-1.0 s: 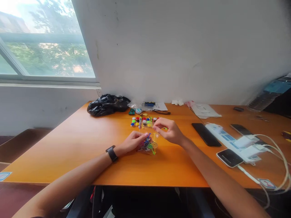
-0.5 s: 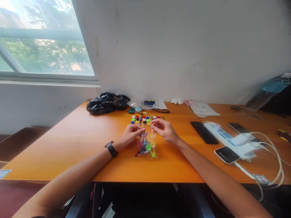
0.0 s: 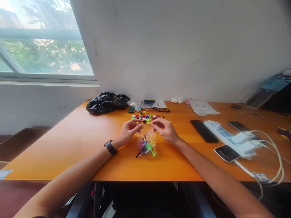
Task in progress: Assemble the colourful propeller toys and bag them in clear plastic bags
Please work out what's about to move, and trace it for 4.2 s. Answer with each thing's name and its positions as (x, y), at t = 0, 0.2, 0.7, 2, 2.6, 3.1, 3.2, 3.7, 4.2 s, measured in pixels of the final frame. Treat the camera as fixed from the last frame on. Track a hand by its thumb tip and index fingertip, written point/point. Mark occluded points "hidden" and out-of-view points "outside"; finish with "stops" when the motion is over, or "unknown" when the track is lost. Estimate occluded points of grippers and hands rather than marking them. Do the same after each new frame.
clear bag filled with colourful propeller toys: (146, 144) (146, 144) (146, 145) (146, 146) (145, 146) (146, 145) (146, 142) (145, 142) (147, 149)
left hand: (144, 125)/(143, 122) (143, 124)/(142, 127) (145, 128)/(143, 123) (145, 130)/(144, 129) (146, 130)/(144, 126) (146, 130)/(144, 130) (144, 129)/(143, 128) (143, 128)/(142, 128) (147, 134)/(146, 135)
right hand: (152, 125)/(152, 124) (152, 128)/(151, 125) (152, 125)/(154, 124) (149, 129)/(148, 128) (149, 129)/(147, 127) (149, 129)/(149, 130) (151, 127)/(150, 127) (153, 129)/(149, 129) (146, 134)/(146, 136)

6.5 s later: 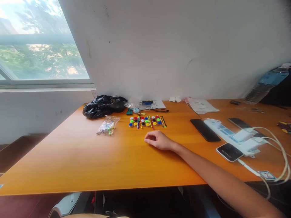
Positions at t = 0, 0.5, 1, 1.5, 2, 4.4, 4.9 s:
right hand: (145, 140)/(146, 142) (145, 141)/(146, 142) (146, 142)/(146, 142) (173, 140)/(166, 131) (174, 122)/(179, 120) unknown

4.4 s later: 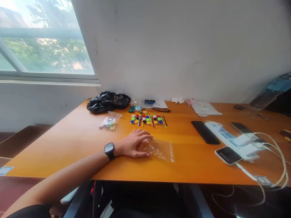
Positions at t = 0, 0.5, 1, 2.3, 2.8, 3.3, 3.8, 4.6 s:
empty clear zip bag: (157, 149) (157, 149) (155, 145) (151, 125) (151, 124) (151, 123) (151, 121) (149, 127)
left hand: (149, 158)/(154, 138) (149, 158)/(154, 139) (148, 149)/(152, 139) (143, 133)/(142, 128) (142, 134)/(142, 125) (141, 133)/(140, 124) (140, 130)/(140, 127) (136, 124)/(138, 121)

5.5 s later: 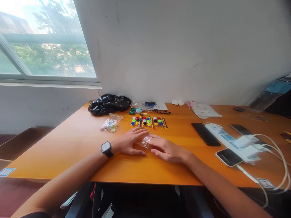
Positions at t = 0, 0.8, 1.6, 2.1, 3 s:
empty clear zip bag: (146, 141) (144, 145) (144, 148) (143, 143) (135, 141)
left hand: (145, 156)/(151, 132) (150, 163)/(156, 140) (149, 163)/(156, 139) (144, 156)/(148, 134) (131, 122)/(134, 119)
right hand: (153, 153)/(144, 144) (149, 177)/(140, 157) (147, 177)/(138, 158) (151, 161)/(157, 156) (154, 146)/(161, 152)

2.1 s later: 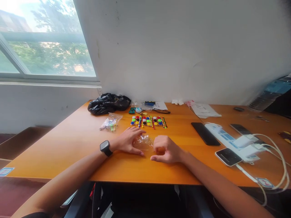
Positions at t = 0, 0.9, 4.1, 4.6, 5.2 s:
empty clear zip bag: (143, 143) (139, 138) stops
small white label: hidden hidden (139, 112) (143, 116) (152, 129)
left hand: (144, 156)/(148, 134) (131, 122)/(134, 119) (139, 117)/(138, 118) (149, 122)/(147, 126) (151, 129)/(148, 134)
right hand: (151, 160)/(157, 156) (153, 146)/(161, 151) unknown

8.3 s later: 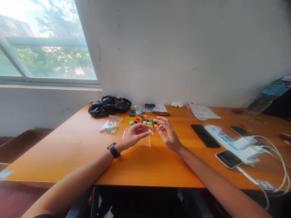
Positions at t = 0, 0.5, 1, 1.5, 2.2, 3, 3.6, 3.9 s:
small white label: (151, 131) (148, 128) (150, 131) (151, 132) (155, 128) (154, 130) (154, 132) (158, 127)
left hand: (151, 133)/(150, 130) (149, 130)/(147, 129) (150, 131)/(150, 130) (151, 134)/(150, 132) (152, 152)/(152, 138) (151, 154)/(153, 138) (151, 151)/(152, 138) (151, 148)/(151, 136)
right hand: (158, 129)/(154, 122) (165, 120)/(157, 124) (156, 130)/(154, 127) (152, 134)/(152, 134) (156, 128)/(155, 130) (156, 128)/(155, 133) (155, 129)/(157, 135) (160, 127)/(163, 132)

